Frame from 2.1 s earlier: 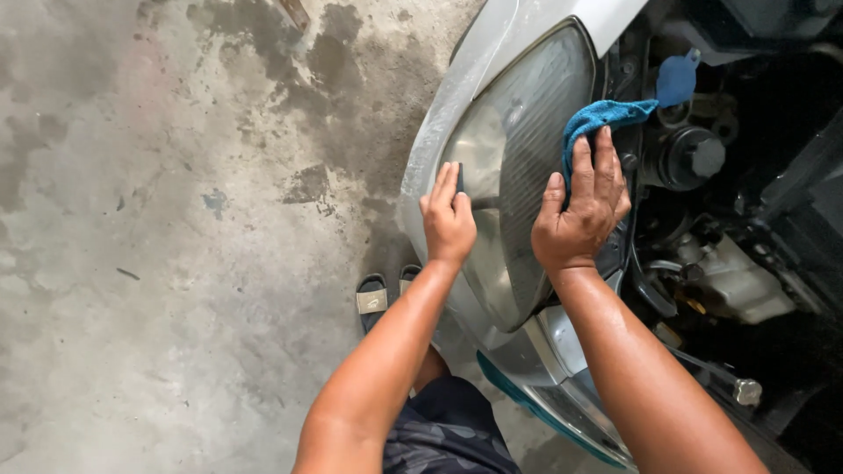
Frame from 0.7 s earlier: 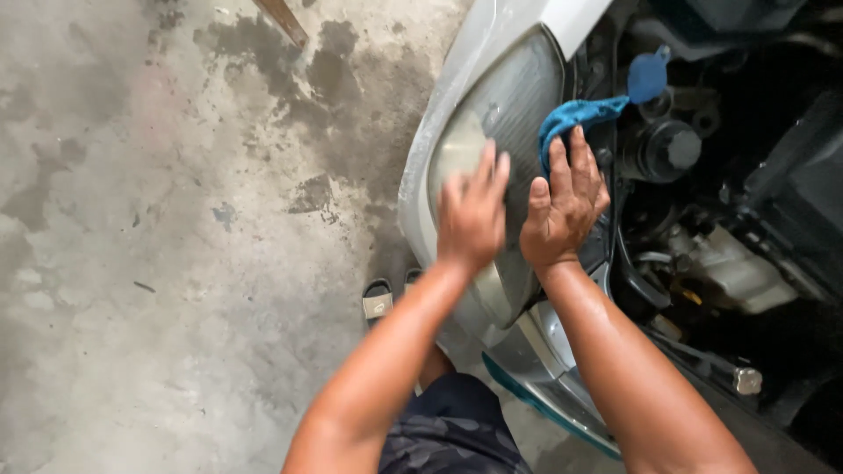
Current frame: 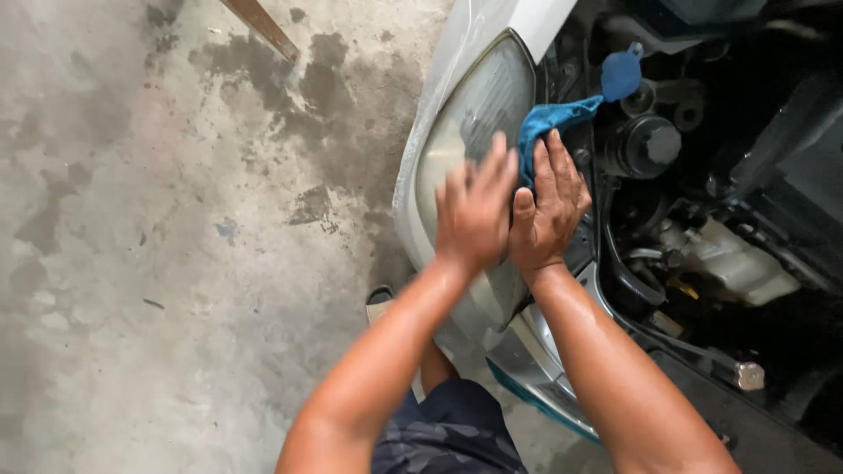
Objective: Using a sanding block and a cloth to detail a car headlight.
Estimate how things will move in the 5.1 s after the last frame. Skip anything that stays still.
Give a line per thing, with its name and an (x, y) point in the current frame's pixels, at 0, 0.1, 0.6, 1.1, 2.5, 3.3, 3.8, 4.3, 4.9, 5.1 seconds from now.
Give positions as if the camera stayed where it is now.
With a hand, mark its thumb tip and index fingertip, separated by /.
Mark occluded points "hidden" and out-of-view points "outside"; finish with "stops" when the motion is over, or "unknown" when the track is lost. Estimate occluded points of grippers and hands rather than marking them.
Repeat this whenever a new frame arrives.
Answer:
black sanding block: (506, 147) (498, 230) (492, 176) (484, 116) (446, 175) (452, 137) (421, 248) (369, 242) (389, 255) (417, 237)
blue cloth: (543, 126) (543, 126) (546, 129) (542, 127) (542, 126) (542, 126) (540, 82) (459, 155) (481, 114) (522, 90)
left hand: (504, 197)/(512, 155) (492, 274)/(507, 238) (483, 235)/(495, 198) (484, 162)/(488, 118) (449, 200)/(452, 164) (448, 168)/(452, 131) (418, 258)/(421, 234) (367, 252)/(366, 230) (395, 263)/(390, 241) (422, 242)/(415, 219)
right hand: (524, 194)/(541, 145) (525, 190)/(542, 141) (523, 190)/(543, 142) (517, 192)/(540, 143) (511, 184)/(542, 139) (502, 188)/(542, 142) (468, 149)/(514, 85) (420, 184)/(424, 145) (458, 182)/(463, 127) (482, 157)/(510, 106)

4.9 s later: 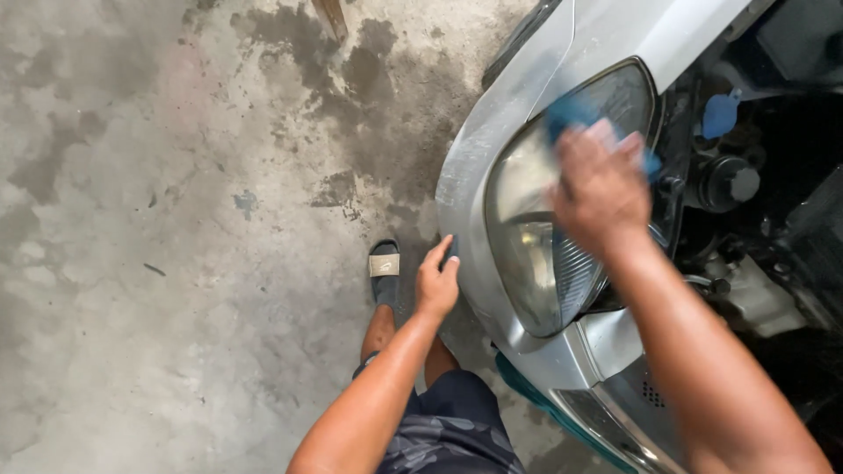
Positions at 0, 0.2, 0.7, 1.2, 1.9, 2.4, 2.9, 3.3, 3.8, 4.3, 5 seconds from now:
black sanding block: (448, 250) (481, 236) (507, 207) (519, 192) (573, 128) (581, 119) (551, 149) (549, 140) (553, 144) (558, 152) (566, 124)
blue cloth: (586, 129) (637, 113) (645, 131) (649, 129) (647, 129) (646, 130) (641, 132) (646, 133) (641, 128) stops
left hand: (454, 258)/(449, 236) (487, 242)/(480, 218) (508, 218)/(509, 192) (515, 208)/(520, 181) (561, 145)/(575, 115) (565, 141)/(583, 108) (544, 168)/(560, 134) (539, 153)/(550, 125) (547, 157)/(558, 127) (552, 170)/(563, 139) (555, 141)/(569, 109)
right hand: (549, 189)/(563, 139) (582, 170)/(618, 126) (595, 178)/(645, 141) (593, 179)/(642, 142) (592, 182)/(645, 144) (590, 180)/(643, 142) (588, 184)/(641, 145) (589, 183)/(643, 145) (587, 181)/(635, 142) stops

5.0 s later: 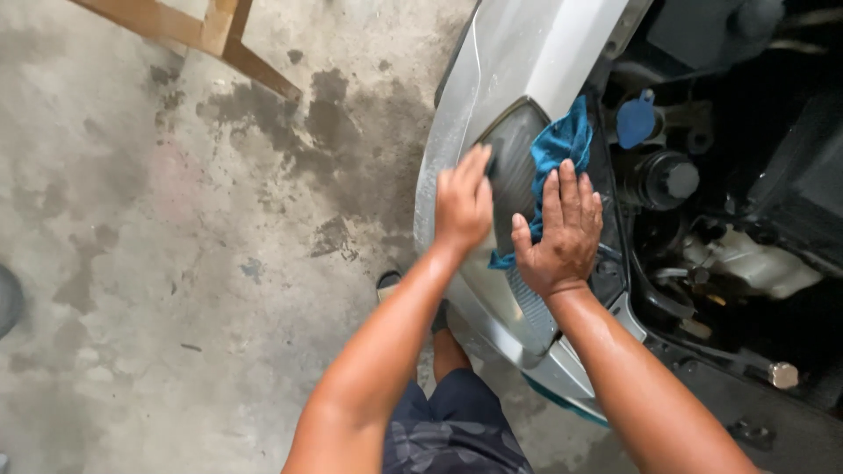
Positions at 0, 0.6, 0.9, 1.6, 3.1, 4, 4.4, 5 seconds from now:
black sanding block: (489, 163) (476, 188) (485, 172) (457, 205) (518, 131) (508, 147) (521, 130) (464, 226)
left hand: (483, 181)/(486, 149) (473, 207)/(475, 176) (479, 187)/(483, 158) (453, 219)/(454, 196) (512, 152)/(518, 115) (499, 173)/(506, 138) (521, 161)/(526, 122) (461, 240)/(462, 211)
right hand: (518, 220)/(553, 175) (519, 220)/(554, 174) (517, 221)/(554, 174) (517, 222)/(553, 175) (519, 219)/(553, 172) (516, 221)/(551, 174) (518, 223)/(551, 177) (502, 220)/(533, 170)

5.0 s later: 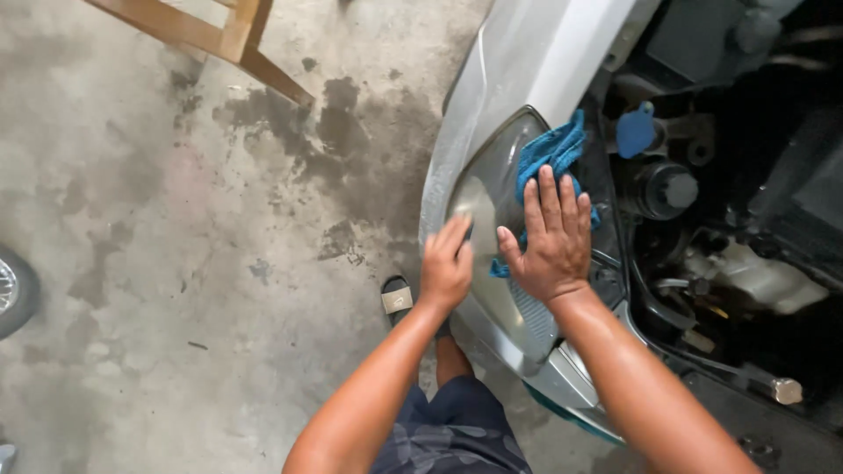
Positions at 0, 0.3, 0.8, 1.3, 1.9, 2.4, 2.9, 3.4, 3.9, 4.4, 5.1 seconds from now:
black sanding block: (468, 230) (427, 255) (384, 278) (405, 286) (472, 281) (509, 317) (493, 284) (493, 272) (492, 269) (497, 283) (488, 255)
blue cloth: (545, 163) (510, 132) (492, 271) (495, 265) (556, 259) (561, 258) stops
left hand: (464, 244)/(466, 216) (428, 264)/(426, 242) (384, 286)/(382, 264) (404, 294)/(403, 270) (479, 290)/(470, 264) (523, 330)/(514, 307) (509, 299)/(498, 274) (507, 284)/(496, 259) (502, 286)/(491, 261) (510, 304)/(501, 277) (501, 276)/(497, 248)
right hand: (504, 225)/(536, 178) (453, 178)/(478, 128) (485, 290)/(470, 263) (495, 299)/(479, 270) (554, 312)/(550, 277) (555, 306)/(558, 274) (556, 304)/(560, 270) stops

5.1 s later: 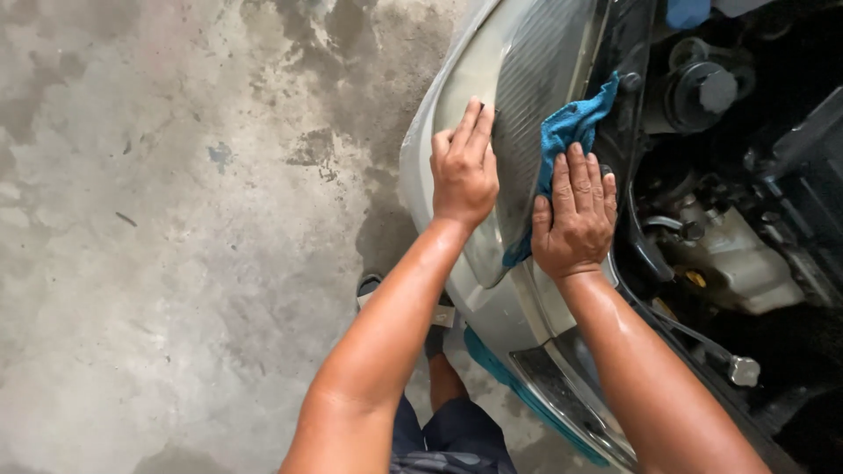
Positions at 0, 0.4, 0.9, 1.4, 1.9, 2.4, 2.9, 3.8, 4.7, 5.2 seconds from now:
black sanding block: (479, 117) (488, 151) (476, 203) (469, 116) (484, 124) (481, 193) (477, 219) (455, 183) (438, 159) (442, 135)
left hand: (487, 150)/(492, 109) (492, 182)/(499, 143) (484, 229)/(481, 198) (483, 134)/(468, 119) (493, 148)/(487, 124) (490, 207)/(489, 188) (484, 237)/(478, 220) (462, 206)/(454, 190) (446, 179)/(436, 165) (449, 149)/(440, 135)

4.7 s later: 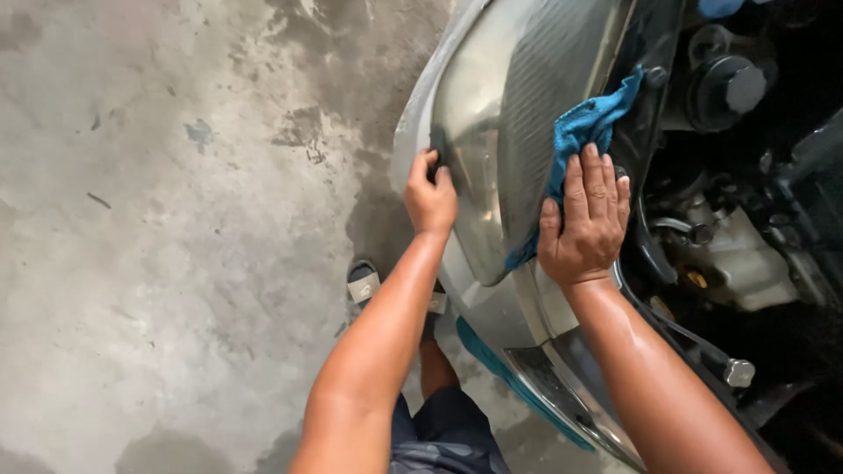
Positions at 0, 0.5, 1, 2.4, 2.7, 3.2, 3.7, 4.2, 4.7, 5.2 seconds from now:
black sanding block: (437, 150) (443, 126) (493, 87) (491, 204) (496, 94) (481, 85) (479, 77) (475, 93) (451, 158) (456, 175)
left hand: (446, 172)/(435, 157) (450, 141)/(441, 125) (491, 114)/(490, 90) (491, 226)/(502, 208) (485, 128)/(492, 102) (467, 114)/(470, 92) (466, 121)/(462, 89) (462, 128)/(462, 94) (450, 172)/(442, 142) (464, 195)/(452, 177)

